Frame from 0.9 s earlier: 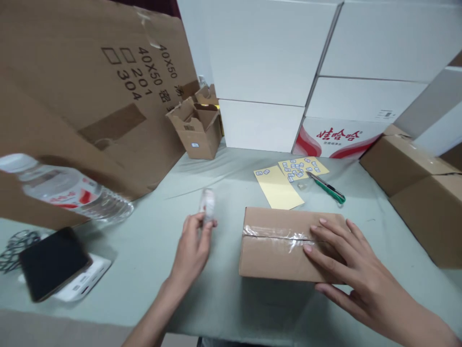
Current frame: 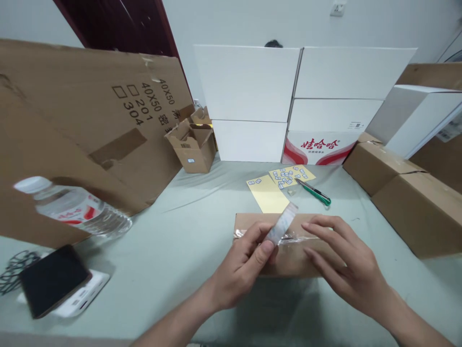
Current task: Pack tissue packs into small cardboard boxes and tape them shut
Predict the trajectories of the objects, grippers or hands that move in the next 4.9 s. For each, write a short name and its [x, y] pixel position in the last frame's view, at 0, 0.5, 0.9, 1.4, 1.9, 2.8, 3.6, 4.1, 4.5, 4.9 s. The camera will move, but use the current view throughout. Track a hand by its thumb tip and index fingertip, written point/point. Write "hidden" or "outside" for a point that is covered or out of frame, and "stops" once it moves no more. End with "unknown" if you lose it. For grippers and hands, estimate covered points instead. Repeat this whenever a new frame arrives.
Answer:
roll of clear tape: [281, 227] [280, 231] [285, 237] [271, 257] [271, 260] [273, 250] [257, 218] [262, 234] [270, 251] [275, 230]
left hand: [274, 241]/[282, 241] [288, 261]/[289, 256] [269, 252]/[264, 219] [251, 271]/[263, 274] [253, 278]/[265, 277] [254, 254]/[265, 243] [238, 214]/[247, 219] [242, 240]/[242, 231] [253, 256]/[254, 231] [258, 239]/[263, 230]
right hand: [311, 249]/[300, 231] [308, 239]/[295, 204] [306, 225]/[286, 221] [319, 260]/[305, 233] [301, 265]/[299, 247] [303, 238]/[310, 244] [294, 242]/[280, 253] [298, 237]/[294, 253] [294, 249]/[304, 250] [302, 238]/[308, 242]

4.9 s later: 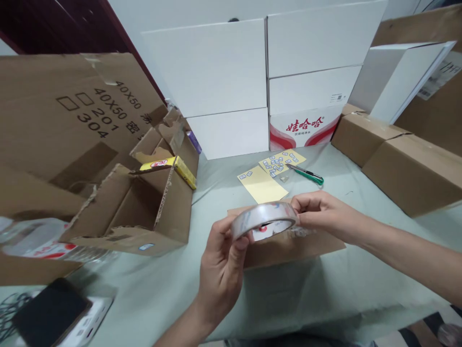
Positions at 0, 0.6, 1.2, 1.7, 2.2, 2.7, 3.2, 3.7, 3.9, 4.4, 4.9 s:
roll of clear tape: [264, 223] [252, 222] [261, 219] [261, 221] [257, 227] [258, 230] [258, 228] [244, 232] [245, 233] [247, 237] [244, 239]
left hand: [244, 237]/[250, 226] [241, 228]/[240, 206] [255, 220]/[257, 200] [257, 224]/[261, 202] [247, 235]/[248, 242] [245, 237]/[247, 243] [247, 234]/[244, 242] [239, 233]/[239, 243] [240, 236]/[240, 242] [239, 249]/[240, 235] [233, 251]/[233, 237]
right hand: [293, 225]/[300, 227] [288, 216]/[295, 225] [290, 213]/[300, 221] [288, 214]/[298, 221] [290, 215]/[298, 226] [291, 214]/[297, 224] [286, 213]/[298, 221] [274, 219]/[297, 218] [266, 219]/[293, 215] [266, 226]/[290, 215] [308, 177]/[310, 172]

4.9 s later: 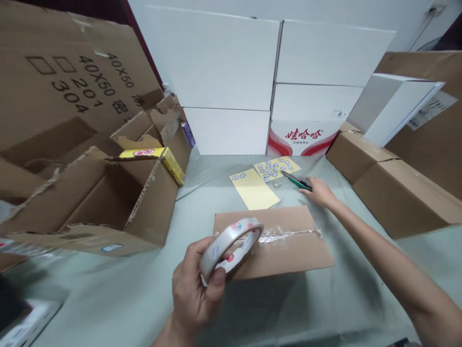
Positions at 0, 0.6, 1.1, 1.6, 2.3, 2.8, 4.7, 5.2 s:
roll of clear tape: [231, 249] [225, 254] [227, 253] [181, 239] [196, 236] stops
green utility knife: [298, 182] [302, 212] [307, 258] [298, 222] [292, 200] stops
left hand: [218, 263]/[219, 245] [213, 272]/[209, 256] [215, 271]/[211, 259] [146, 250]/[174, 256] [182, 225]/[185, 238] [196, 230]/[194, 220] [232, 274]/[245, 262] [230, 285]/[242, 272]

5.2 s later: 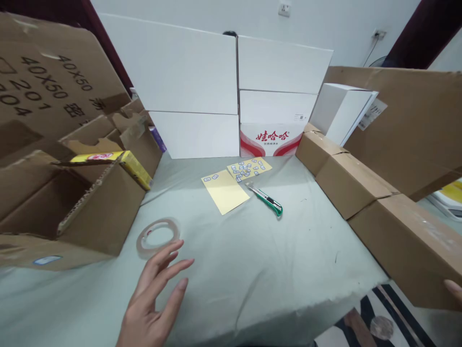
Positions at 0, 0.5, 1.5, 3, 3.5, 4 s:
small closed brown cardboard box: hidden [401, 232] [353, 188] [312, 176] stops
green utility knife: [266, 200] [266, 200] [266, 200] [261, 184] [248, 176] [248, 176]
brown cardboard box with ragged flaps: [61, 212] [61, 212] [61, 212] hidden [212, 238] [216, 241]
left hand: [180, 277]/[192, 263] [185, 277]/[197, 264] [172, 289]/[185, 271] unknown

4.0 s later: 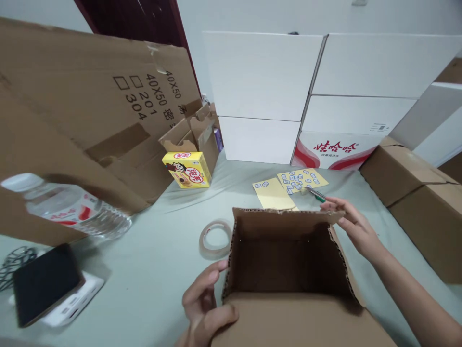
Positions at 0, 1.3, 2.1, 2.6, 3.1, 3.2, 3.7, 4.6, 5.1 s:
brown cardboard box with ragged flaps: [289, 273] [296, 267] [297, 273] [297, 273] [310, 306] [303, 301] [310, 297] [296, 262] [298, 259]
yellow pack with red logo: [187, 170] [187, 170] hidden hidden [308, 252] [303, 262] [307, 267] hidden hidden
left hand: [228, 311]/[233, 316] [222, 322]/[234, 310] unknown
right hand: [335, 215]/[325, 202] [339, 241]/[341, 200] [363, 224]/[358, 185] unknown

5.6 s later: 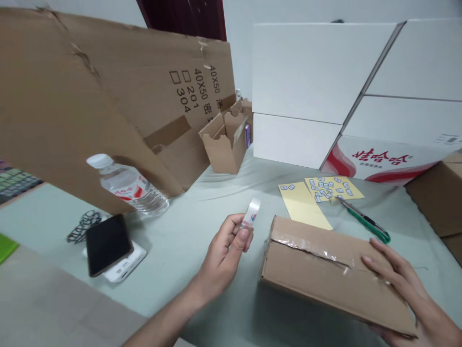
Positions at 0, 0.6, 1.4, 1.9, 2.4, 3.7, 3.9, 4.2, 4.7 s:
roll of clear tape: [249, 218] [328, 240] [339, 287] [337, 268] [327, 263] [325, 264] [322, 263] [320, 263] [319, 260]
left hand: [246, 229]/[252, 226] [343, 275]/[339, 247] [348, 327]/[354, 310] [329, 308]/[374, 315] [322, 299]/[351, 293] [316, 291]/[350, 292] [316, 291]/[344, 288] [314, 291]/[343, 289] [317, 297]/[342, 284]
right hand: [371, 308]/[362, 261] [395, 302]/[392, 272] [382, 287]/[372, 266] [383, 302]/[379, 275] [391, 311]/[394, 309] [380, 300]/[385, 314] [376, 296]/[381, 314] [373, 301]/[384, 319] [369, 310]/[376, 287]

